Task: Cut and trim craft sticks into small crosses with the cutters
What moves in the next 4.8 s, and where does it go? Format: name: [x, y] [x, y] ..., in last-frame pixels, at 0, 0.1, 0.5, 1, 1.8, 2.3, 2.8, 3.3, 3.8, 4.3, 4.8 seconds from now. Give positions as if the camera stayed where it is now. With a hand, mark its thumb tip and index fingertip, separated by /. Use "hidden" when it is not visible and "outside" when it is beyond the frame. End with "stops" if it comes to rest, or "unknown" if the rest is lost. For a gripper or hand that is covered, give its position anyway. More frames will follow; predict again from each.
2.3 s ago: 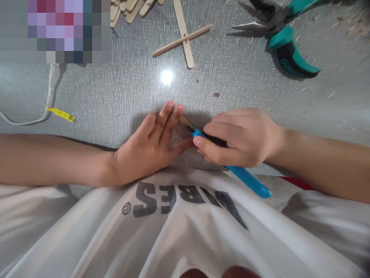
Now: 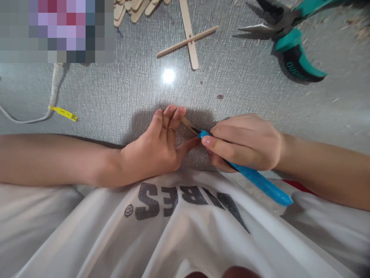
blue utility knife: [240, 168] [240, 168] [241, 167] [247, 156] [250, 156] [250, 156] [244, 164] [243, 154] [239, 152] [240, 155] [237, 152]
wooden craft stick: [189, 125] [189, 125] [189, 125] [184, 126] [185, 126] [186, 126] [184, 125] [179, 131] stops
left hand: [179, 143]/[200, 125] [178, 144]/[200, 126] [179, 144]/[201, 126] [169, 140]/[204, 131] [168, 142]/[205, 130] [168, 142]/[206, 130] [173, 141]/[196, 129] [131, 39]/[86, 4] [98, 13]/outside [93, 5]/outside outside
right hand: [203, 144]/[209, 148] [206, 145]/[209, 149] [206, 145]/[208, 149] [204, 137]/[203, 142] [208, 140]/[195, 145] [206, 141]/[196, 144] [202, 145]/[190, 152] [201, 139]/[187, 147] [201, 138]/[190, 148] [203, 140]/[190, 147] [202, 139]/[187, 145]

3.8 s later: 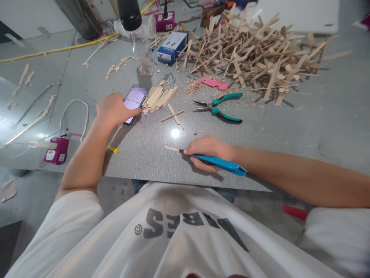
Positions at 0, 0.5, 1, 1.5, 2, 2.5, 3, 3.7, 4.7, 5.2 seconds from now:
blue utility knife: [213, 161] [214, 162] [214, 162] [215, 162] [214, 162] [214, 172] [213, 166] [214, 163] [213, 160] [214, 163]
left hand: [141, 111]/[127, 106] [139, 109]/[127, 102] [142, 107]/[126, 101] [142, 108]/[125, 101] [167, 141]/[167, 141] [169, 149]/[167, 154] [171, 152]/[167, 154] [179, 161]/[181, 142] stops
right hand: [192, 157]/[184, 160] [192, 158]/[183, 160] [193, 158]/[183, 161] [192, 157]/[186, 160] [192, 157]/[184, 159] [194, 164]/[191, 165] [189, 154]/[194, 161] [191, 157]/[192, 165] [185, 153]/[202, 165] [187, 154]/[206, 163]

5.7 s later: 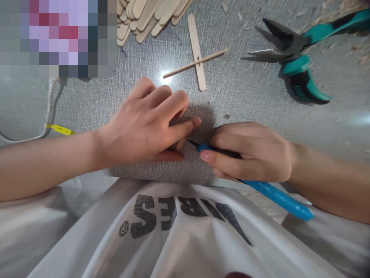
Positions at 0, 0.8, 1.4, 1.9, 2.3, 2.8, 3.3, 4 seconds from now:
blue utility knife: [249, 179] [241, 180] [236, 180] [243, 178] [247, 175] [251, 180] [241, 168] [241, 167]
wooden craft stick: [182, 141] [183, 138] [182, 135] [181, 128] [179, 137] stops
left hand: [192, 147]/[186, 122] [182, 155]/[186, 120] [180, 150]/[188, 116] [178, 151]/[179, 109] [131, 39]/outside [100, 17]/outside [96, 18]/outside [97, 19]/outside

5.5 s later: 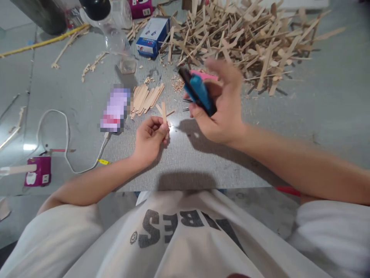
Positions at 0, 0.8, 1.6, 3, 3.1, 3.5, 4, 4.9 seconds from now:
blue utility knife: [197, 91] [191, 128] [191, 126] [185, 126] [185, 126] [186, 121] stops
wooden craft stick: [165, 122] [158, 120] [159, 119] [153, 118] [153, 118] [155, 117] [155, 118] [158, 118]
left hand: [175, 122]/[163, 127] [165, 121]/[162, 131] [165, 121]/[162, 131] [161, 118]/[158, 128] [161, 118]/[158, 128] [163, 120]/[160, 126] [169, 124]/[161, 128] [171, 123]/[162, 128]
right hand: [192, 107]/[199, 75] [188, 129]/[174, 118] [187, 129]/[175, 116] [190, 132]/[174, 117] [190, 131]/[174, 118] [190, 127]/[173, 118] [187, 131]/[173, 117] [186, 129]/[174, 120]

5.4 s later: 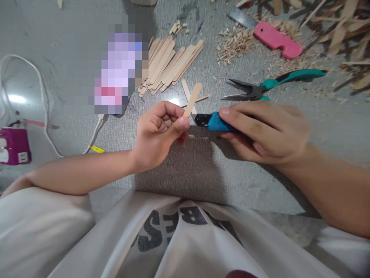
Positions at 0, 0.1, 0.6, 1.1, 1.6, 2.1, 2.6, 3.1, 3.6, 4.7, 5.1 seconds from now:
blue utility knife: [229, 124] [229, 124] [229, 126] [229, 133] [227, 137] [229, 130] [238, 120] [231, 124] [232, 125] [228, 136] [227, 138]
wooden craft stick: [188, 111] [189, 111] [189, 114] [191, 126] [190, 130] [194, 120] [191, 115] [191, 115] [192, 115] [192, 130] [191, 132]
left hand: [204, 121]/[180, 122] [204, 122]/[180, 122] [206, 127]/[181, 126] [213, 149]/[176, 134] [214, 152]/[174, 136] [209, 137]/[182, 129] [207, 123]/[178, 126] [207, 124]/[179, 125] [207, 128]/[179, 126] [210, 145]/[178, 137] [213, 152]/[176, 138]
right hand: [220, 134]/[217, 110] [221, 134]/[217, 110] [222, 133]/[216, 113] [224, 138]/[219, 120] [221, 141]/[212, 123] [219, 139]/[210, 113] [224, 132]/[228, 96] [223, 133]/[214, 105] [225, 134]/[214, 107] [223, 142]/[207, 119] [222, 146]/[203, 123]

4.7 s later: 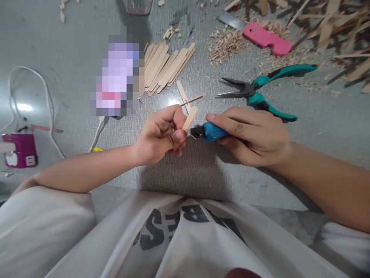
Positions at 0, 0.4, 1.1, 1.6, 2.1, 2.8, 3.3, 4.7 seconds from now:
blue utility knife: [221, 132] [220, 134] [227, 126] [225, 125] [220, 130] [224, 124] [225, 124] [220, 136]
wooden craft stick: [186, 127] [185, 130] [188, 116] [188, 117] [184, 125] [185, 117] [187, 118] [185, 129]
left hand: [202, 140]/[174, 135] [205, 146]/[173, 137] [203, 127]/[180, 125] [202, 127]/[177, 125] [205, 135]/[173, 132] [202, 125]/[176, 125] [202, 124]/[177, 125] [205, 149]/[172, 138]
right hand: [218, 139]/[200, 116] [217, 142]/[197, 120] [216, 135]/[203, 111] [218, 135]/[202, 109] [210, 138]/[199, 115] [210, 137]/[210, 104] [215, 135]/[205, 108] [212, 146]/[195, 131]

